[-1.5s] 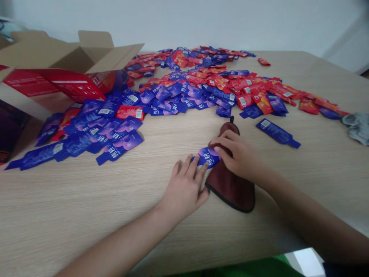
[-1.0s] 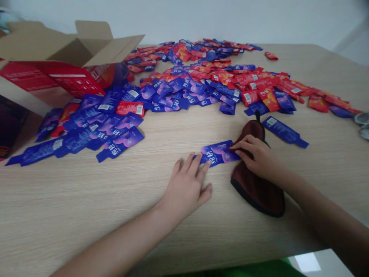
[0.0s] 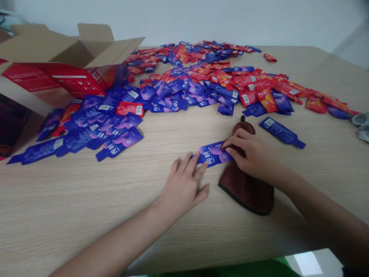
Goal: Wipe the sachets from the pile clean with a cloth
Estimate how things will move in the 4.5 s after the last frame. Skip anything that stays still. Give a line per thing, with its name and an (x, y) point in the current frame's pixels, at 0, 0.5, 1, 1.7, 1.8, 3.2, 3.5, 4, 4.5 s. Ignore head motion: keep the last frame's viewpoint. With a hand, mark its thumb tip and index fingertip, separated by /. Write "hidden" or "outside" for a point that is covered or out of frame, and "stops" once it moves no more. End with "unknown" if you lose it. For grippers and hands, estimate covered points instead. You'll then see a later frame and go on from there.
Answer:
brown cloth with black trim: (248, 175) (256, 182) (253, 185) (257, 186) (260, 186) (259, 179) (229, 175) (254, 172) (247, 174)
right hand: (227, 151)/(222, 151) (235, 157)/(228, 159) (231, 160)/(225, 161) (237, 160)/(231, 160) (238, 158)/(232, 158) (239, 154)/(233, 155) (211, 152)/(206, 150) (236, 146)/(231, 147) (226, 151)/(221, 152)

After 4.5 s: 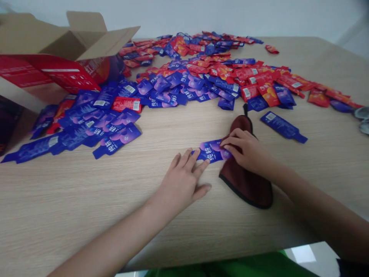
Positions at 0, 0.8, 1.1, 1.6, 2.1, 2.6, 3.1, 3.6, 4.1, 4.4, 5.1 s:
brown cloth with black trim: (247, 169) (258, 159) (234, 175) (238, 179) (245, 168) (247, 172) (255, 166) (259, 166) (240, 172) (246, 168) (252, 168)
blue-purple sachet: (215, 151) (217, 149) (210, 151) (212, 150) (214, 152) (219, 158) (217, 156) (213, 153) stops
left hand: (209, 187)/(208, 162) (209, 188)/(208, 162) (209, 188)/(208, 162) (209, 187)/(208, 163) (204, 160)/(199, 149) (219, 161)/(208, 150) (201, 160)/(210, 161) (198, 177)/(203, 160) (200, 182)/(202, 160) (203, 188)/(204, 162) (204, 192)/(203, 162)
right hand: (226, 146)/(221, 148) (244, 134)/(239, 132) (211, 156)/(207, 155) (218, 154)/(213, 154) (231, 141)/(226, 139) (227, 148)/(222, 147) (246, 137)/(240, 136) (244, 135)/(237, 133) (221, 149)/(216, 149) (226, 143)/(219, 143) (236, 144)/(225, 143)

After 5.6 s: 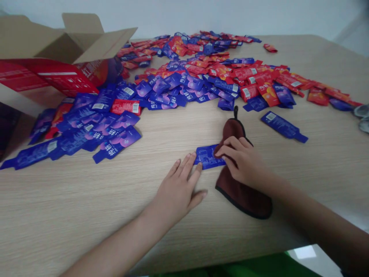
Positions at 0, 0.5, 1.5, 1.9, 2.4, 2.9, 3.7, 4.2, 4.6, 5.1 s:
brown cloth with black trim: (242, 177) (231, 181) (255, 186) (215, 177) (245, 180) (222, 183) (224, 182) (257, 178) (220, 180) (245, 174)
blue-purple sachet: (213, 156) (210, 156) (213, 155) (199, 159) (200, 161) (200, 163) (199, 159) (215, 153) (199, 162) (214, 153)
right hand: (226, 157)/(218, 156) (218, 160)/(207, 161) (234, 162)/(225, 162) (207, 156)/(198, 149) (234, 159)/(223, 147) (207, 161)/(196, 152) (210, 160)/(199, 150) (242, 150)/(231, 144) (206, 157)/(196, 151) (232, 147)/(222, 139)

